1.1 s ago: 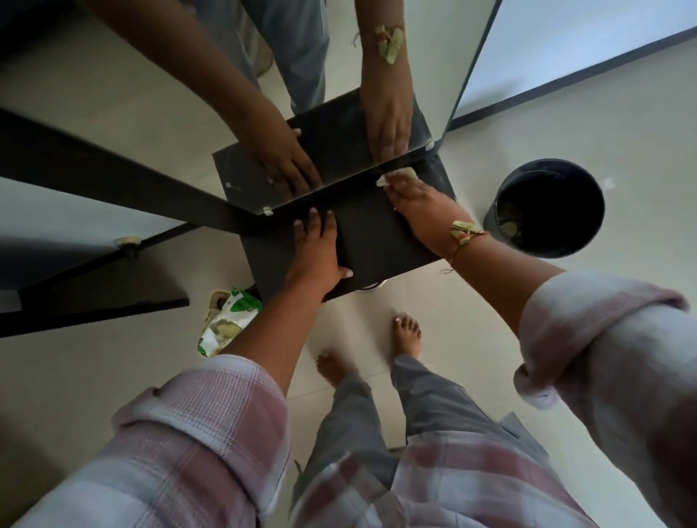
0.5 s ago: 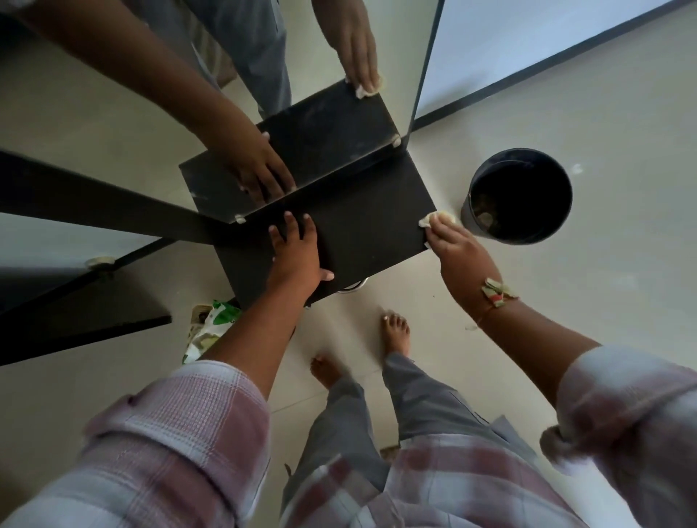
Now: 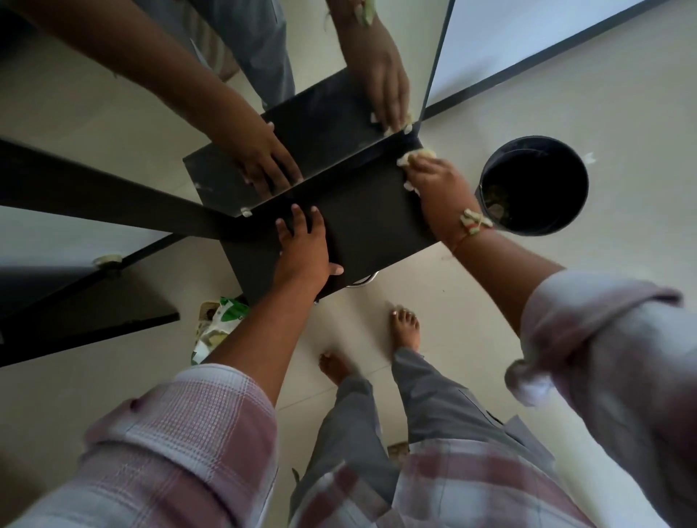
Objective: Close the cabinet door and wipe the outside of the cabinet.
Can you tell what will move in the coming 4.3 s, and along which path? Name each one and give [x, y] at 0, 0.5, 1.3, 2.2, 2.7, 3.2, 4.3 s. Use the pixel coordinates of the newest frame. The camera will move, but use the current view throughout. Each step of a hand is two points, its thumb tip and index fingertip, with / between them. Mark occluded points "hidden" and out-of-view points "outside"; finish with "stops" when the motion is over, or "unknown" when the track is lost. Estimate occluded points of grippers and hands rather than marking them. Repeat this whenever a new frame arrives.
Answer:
crumpled white wipe: [415, 160] [385, 255] [432, 208] [365, 170] [235, 258] [370, 253] [457, 228]
left hand: [339, 267]/[311, 205] [339, 268]/[312, 206] [339, 268]/[312, 206] [341, 266]/[313, 209] [262, 338]/[221, 293] [294, 327]/[273, 275] [332, 289]/[303, 252]
right hand: [415, 182]/[407, 170] [396, 280]/[381, 271] [451, 193]/[439, 179] [355, 191]/[357, 162] [247, 289]/[236, 272] [394, 281]/[370, 258] [469, 236]/[454, 226]

